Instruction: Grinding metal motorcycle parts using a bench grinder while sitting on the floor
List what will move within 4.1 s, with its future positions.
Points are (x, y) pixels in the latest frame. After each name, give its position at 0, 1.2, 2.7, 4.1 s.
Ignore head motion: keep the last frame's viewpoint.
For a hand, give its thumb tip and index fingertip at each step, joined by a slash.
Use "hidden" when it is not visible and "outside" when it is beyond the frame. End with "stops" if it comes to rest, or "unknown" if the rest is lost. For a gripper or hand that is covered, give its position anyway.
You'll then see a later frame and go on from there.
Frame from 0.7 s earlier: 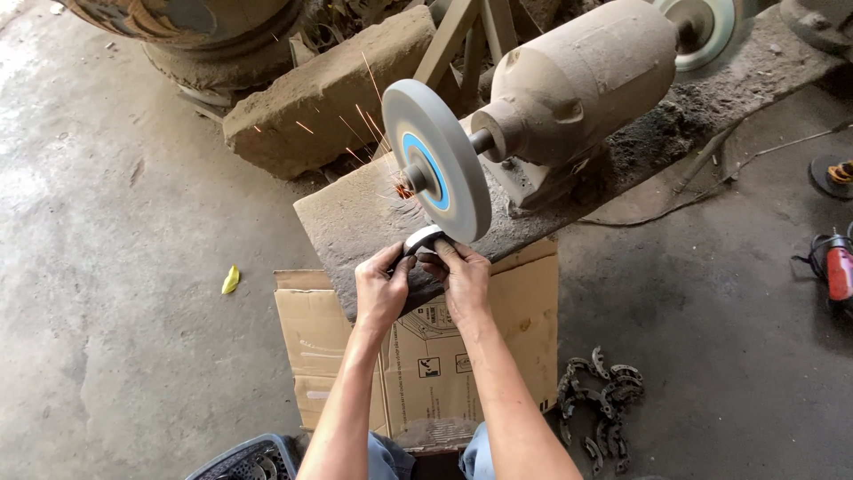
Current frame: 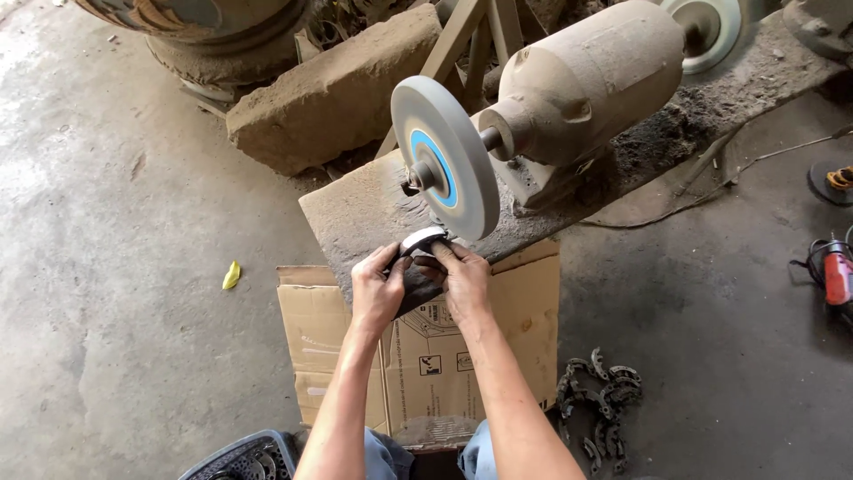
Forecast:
curved metal brake shoe: (422, 240) (446, 240) (461, 248) (442, 243)
left hand: (410, 258)/(407, 243) (441, 258)/(441, 244) (459, 243)/(459, 236) (437, 255)/(440, 256)
right hand: (436, 242)/(437, 241) (461, 231)/(463, 232) (490, 224)/(489, 224) (459, 234)/(460, 236)

